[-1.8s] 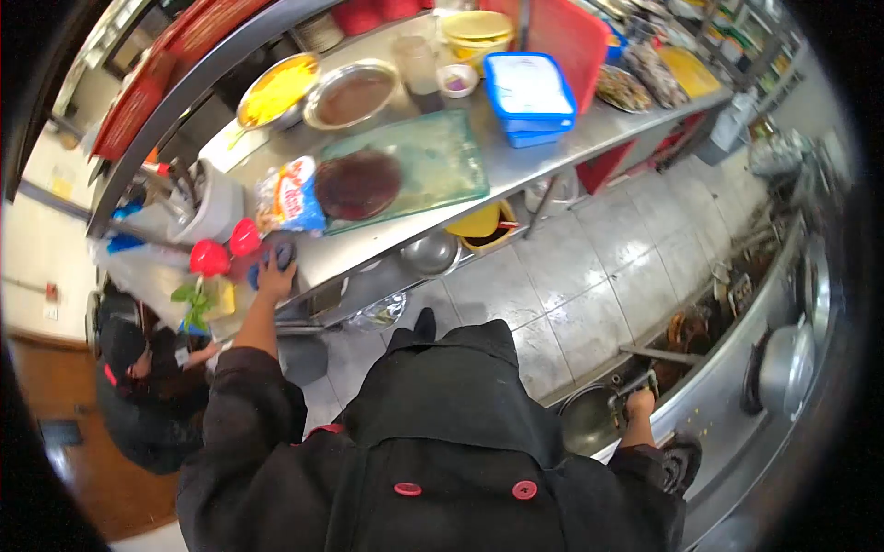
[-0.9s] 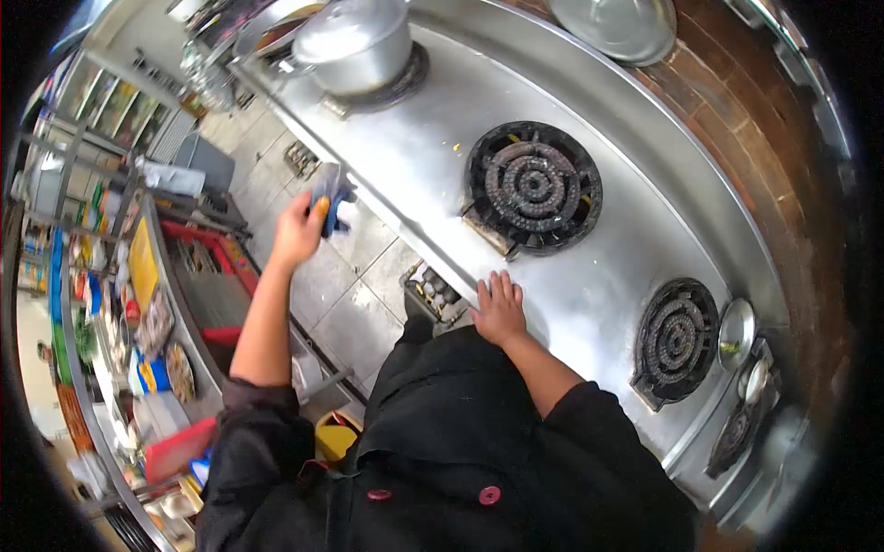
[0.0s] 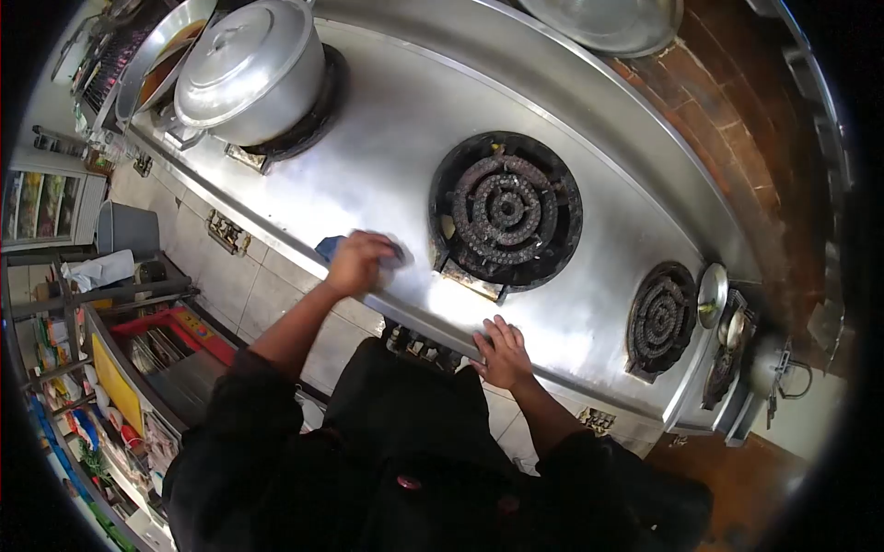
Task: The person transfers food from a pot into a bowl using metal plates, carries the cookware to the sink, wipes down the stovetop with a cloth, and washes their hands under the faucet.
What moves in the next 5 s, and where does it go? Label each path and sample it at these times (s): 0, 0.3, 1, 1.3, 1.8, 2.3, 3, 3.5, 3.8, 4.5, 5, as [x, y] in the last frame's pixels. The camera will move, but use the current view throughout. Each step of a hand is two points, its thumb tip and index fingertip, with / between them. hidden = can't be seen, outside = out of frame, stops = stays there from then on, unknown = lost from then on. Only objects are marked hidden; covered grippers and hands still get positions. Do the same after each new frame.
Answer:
blue cleaning cloth: [362, 253] [252, 197] [519, 325] [375, 173] [551, 132] [614, 306] [588, 317] [654, 232] [611, 326] [531, 334] [457, 318]
left hand: [367, 254]/[385, 246] [250, 199]/[253, 179] [499, 326]/[514, 311] [387, 175]/[381, 159] [577, 153]/[569, 126] [603, 295]/[612, 301] [583, 321]/[595, 325] [662, 255]/[675, 251] [601, 334]/[615, 331] [526, 328]/[537, 335] [481, 329]/[471, 305]
right hand: [476, 359]/[477, 331] [475, 359]/[478, 332] [586, 367]/[595, 359] [578, 362]/[590, 360] [578, 359]/[593, 356] [584, 361]/[597, 360] [588, 365]/[599, 363] [588, 367]/[598, 364] [588, 366]/[595, 364] [598, 380]/[596, 375] [518, 500]/[503, 499]

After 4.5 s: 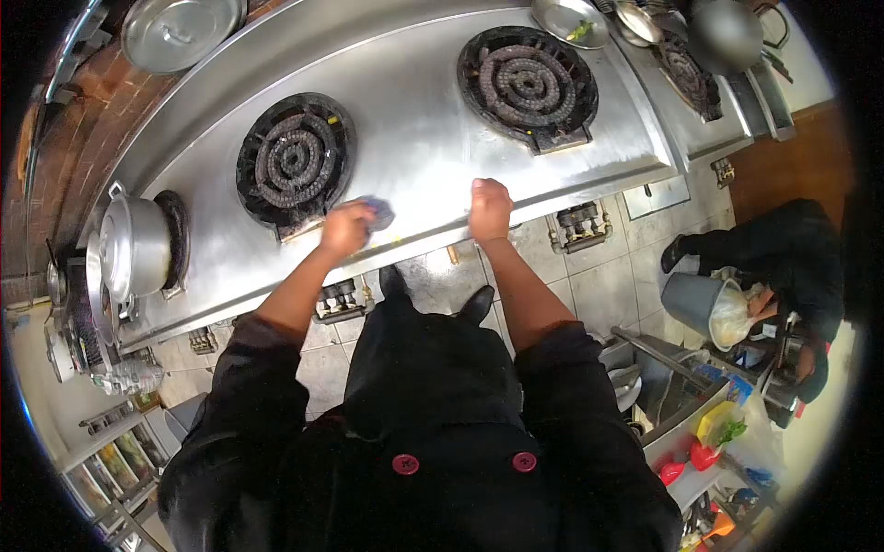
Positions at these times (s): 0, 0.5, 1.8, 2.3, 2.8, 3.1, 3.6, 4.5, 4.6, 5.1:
blue cleaning cloth: [373, 215] [314, 260] [425, 154] [354, 233] [332, 228] [447, 173] [488, 165] [555, 178] [602, 170] [718, 180]
left hand: [354, 216]/[367, 211] [322, 249]/[303, 241] [407, 149]/[419, 132] [373, 242]/[356, 229] [344, 225]/[320, 225] [450, 185]/[448, 174] [519, 157]/[520, 146] [580, 171]/[543, 164] [623, 170]/[592, 158] [717, 159]/[720, 172]
right hand: [474, 188]/[478, 187] [601, 373]/[587, 383] [658, 309]/[646, 323] [658, 306]/[646, 320] [657, 304]/[644, 318] [646, 303]/[635, 315] [648, 332]/[636, 345] [686, 299]/[678, 307] [698, 293]/[690, 300] [728, 220]/[719, 223]

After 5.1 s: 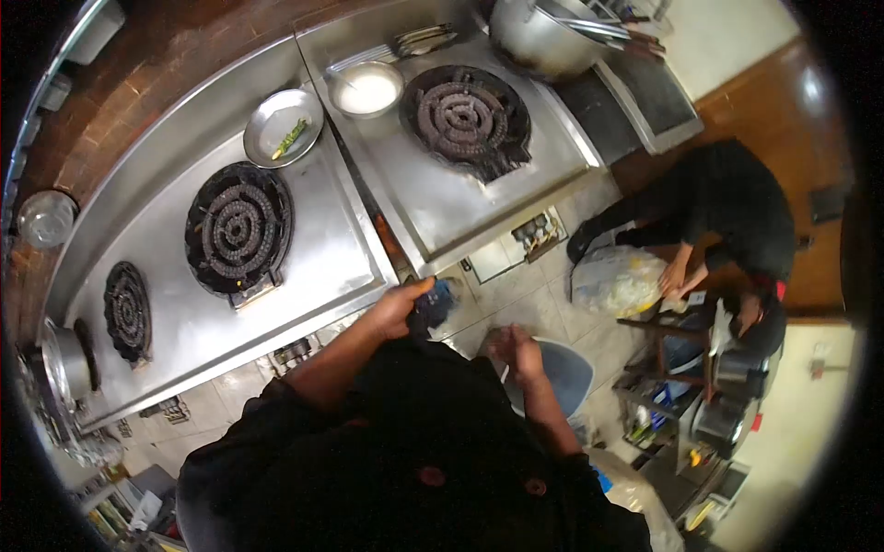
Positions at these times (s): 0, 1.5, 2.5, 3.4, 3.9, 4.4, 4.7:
blue cleaning cloth: [434, 302] [528, 237] [640, 270] [670, 110] [645, 71] [632, 23] [647, 55]
green vegetable scrap: [289, 139] [626, 309] hidden hidden hidden hidden hidden
left hand: [429, 273]/[447, 285] [530, 201]/[547, 221] [652, 242]/[654, 260] [668, 87]/[672, 92] [651, 47]/[638, 45] [639, 19]/[633, 18] [641, 27]/[634, 26]
right hand: [513, 322]/[498, 328] [623, 319]/[617, 320] [583, 422]/[574, 418] [644, 263]/[643, 259] [698, 195]/[690, 197] [708, 123]/[703, 125] [648, 39]/[646, 35]

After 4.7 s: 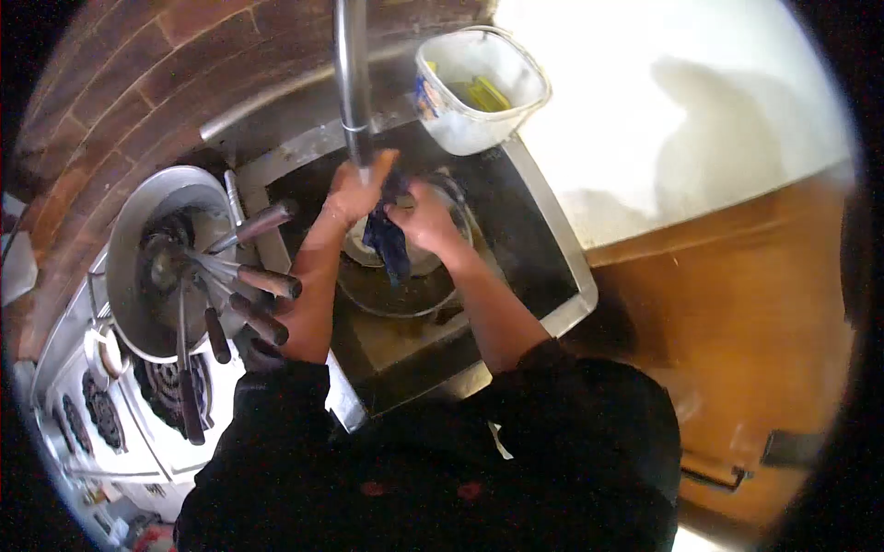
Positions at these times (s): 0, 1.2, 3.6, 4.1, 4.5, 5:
blue cleaning cloth: [388, 232] [373, 226] [378, 214] [354, 227] [399, 214] [390, 213]
left hand: [385, 156]/[386, 149] [401, 160]/[402, 149] [381, 197]/[375, 183] [361, 180]/[382, 176] [344, 206]/[350, 213] [369, 181]/[399, 187]
right hand: [400, 185]/[409, 168] [445, 99]/[444, 103] [380, 191]/[376, 185] [364, 192]/[366, 191] [412, 184]/[393, 189] [379, 200]/[381, 194]

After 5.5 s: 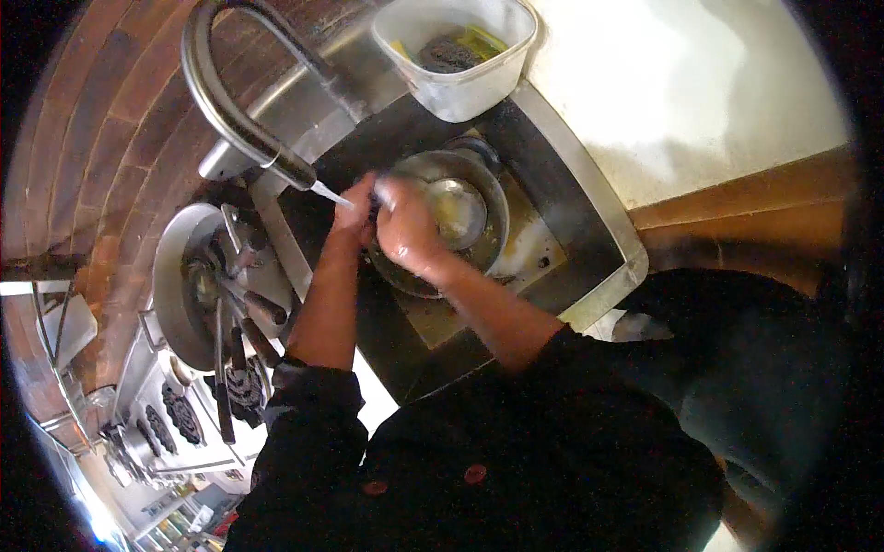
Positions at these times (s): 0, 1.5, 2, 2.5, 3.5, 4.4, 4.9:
blue cleaning cloth: [378, 196] [393, 212] [351, 217] [386, 209] [365, 206] [364, 184] [352, 216]
left hand: [367, 174]/[380, 182] [376, 192]/[372, 191] [360, 194]/[371, 190] [358, 194]/[369, 196] [379, 175]/[389, 176] [368, 200]/[362, 189] [323, 196]/[356, 189]
right hand: [383, 195]/[379, 172] [390, 205]/[383, 177] [334, 217]/[345, 195] [388, 196]/[390, 187] [352, 195]/[358, 195] [360, 163]/[359, 161] [345, 205]/[363, 203]

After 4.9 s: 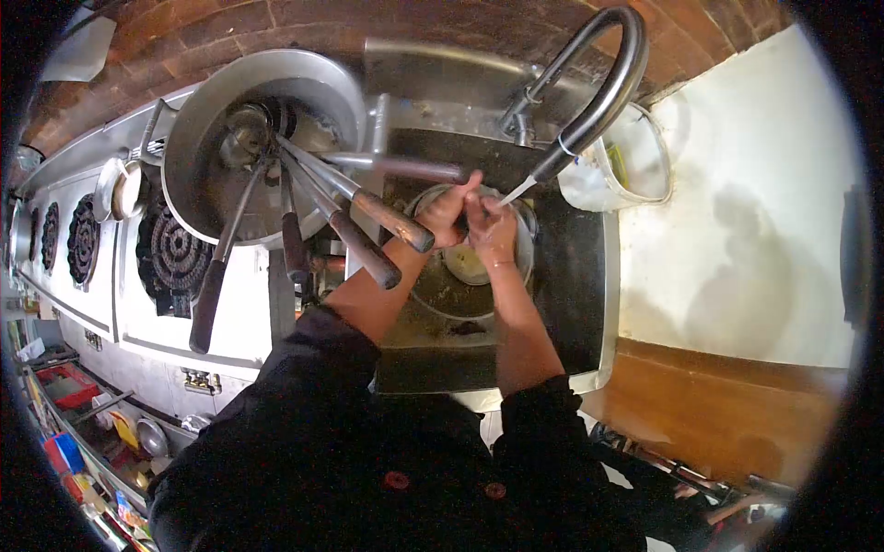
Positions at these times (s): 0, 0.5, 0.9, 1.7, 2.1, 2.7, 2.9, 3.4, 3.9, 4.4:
blue cleaning cloth: [471, 208] [483, 201] [494, 196] [358, 251] [385, 158] [433, 105] [493, 141] [459, 112] [476, 192] [514, 193]
left hand: [472, 176]/[498, 195] [521, 196]/[512, 200] [495, 170]/[507, 183] [372, 247]/[354, 228] [328, 315]/[315, 301] [318, 318]/[311, 305] [320, 335]/[315, 325] [323, 347]/[318, 335] [440, 279]/[429, 254] [523, 203]/[512, 186]
right hand: [472, 196]/[477, 205] [516, 192]/[506, 188] [485, 194]/[490, 190] [381, 265]/[370, 248] [370, 156]/[370, 149] [448, 102]/[449, 110] [492, 140]/[498, 143] [452, 117]/[457, 109] [471, 199]/[477, 180] [531, 182]/[509, 185]

